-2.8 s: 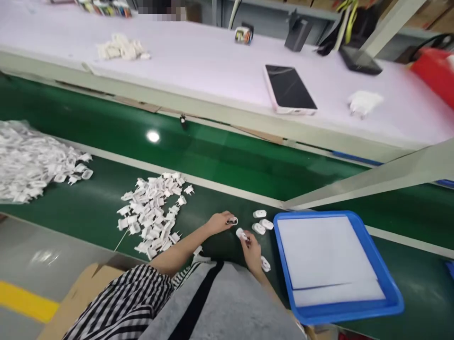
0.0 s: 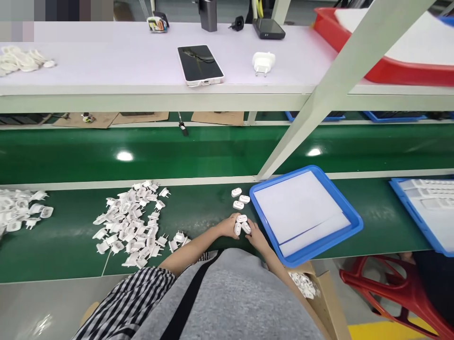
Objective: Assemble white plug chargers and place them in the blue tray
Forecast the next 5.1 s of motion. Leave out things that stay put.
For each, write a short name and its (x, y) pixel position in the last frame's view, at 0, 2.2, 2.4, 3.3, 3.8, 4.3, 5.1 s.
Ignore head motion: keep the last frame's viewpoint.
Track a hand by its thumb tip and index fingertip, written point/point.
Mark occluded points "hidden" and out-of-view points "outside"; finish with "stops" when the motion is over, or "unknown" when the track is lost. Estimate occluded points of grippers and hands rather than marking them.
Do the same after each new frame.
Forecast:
white charger body: (238, 229) (266, 199) stops
bunch of white chargers: (243, 224) (264, 192) stops
bunch of white chargers: (240, 198) (240, 198) (240, 198) (241, 199) (237, 220) (270, 221) (272, 214)
left hand: (237, 239)/(243, 216) (263, 205)/(256, 188) (259, 212)/(260, 204) (240, 211)/(242, 189) (239, 229)/(236, 207) (272, 232)/(269, 208) (272, 226)/(256, 206)
right hand: (248, 234)/(245, 219) (266, 202)/(263, 185) (268, 201)/(264, 185) unknown

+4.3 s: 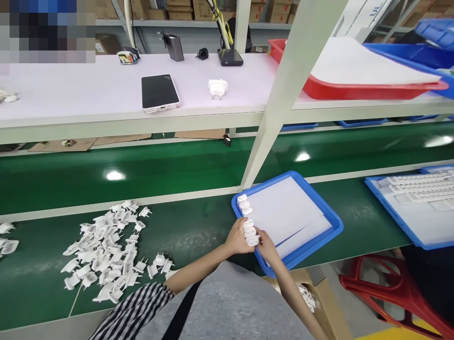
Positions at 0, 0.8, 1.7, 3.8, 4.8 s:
left hand: (252, 244)/(248, 219) (255, 237)/(239, 217) (191, 289)/(197, 274) (91, 263)/(91, 254) (89, 240)/(89, 233)
right hand: (257, 242)/(249, 225) (257, 217)/(252, 212) (258, 228)/(258, 223) unknown

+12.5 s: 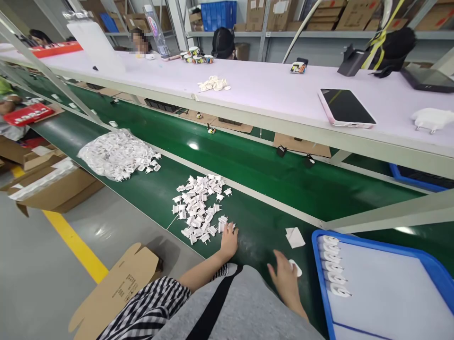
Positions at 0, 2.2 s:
white charger body: (295, 268) (304, 265)
left hand: (234, 240)/(239, 231) (229, 243)/(238, 245)
right hand: (271, 264)/(273, 252) (296, 261)/(307, 266)

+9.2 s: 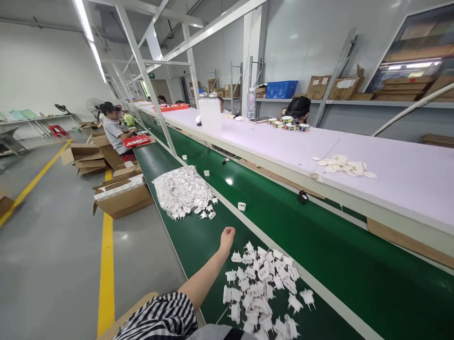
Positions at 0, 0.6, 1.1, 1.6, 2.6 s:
white charger body: (242, 206) (250, 210) outside outside outside
left hand: (235, 230)/(235, 230) (248, 217)/(249, 210) outside outside outside

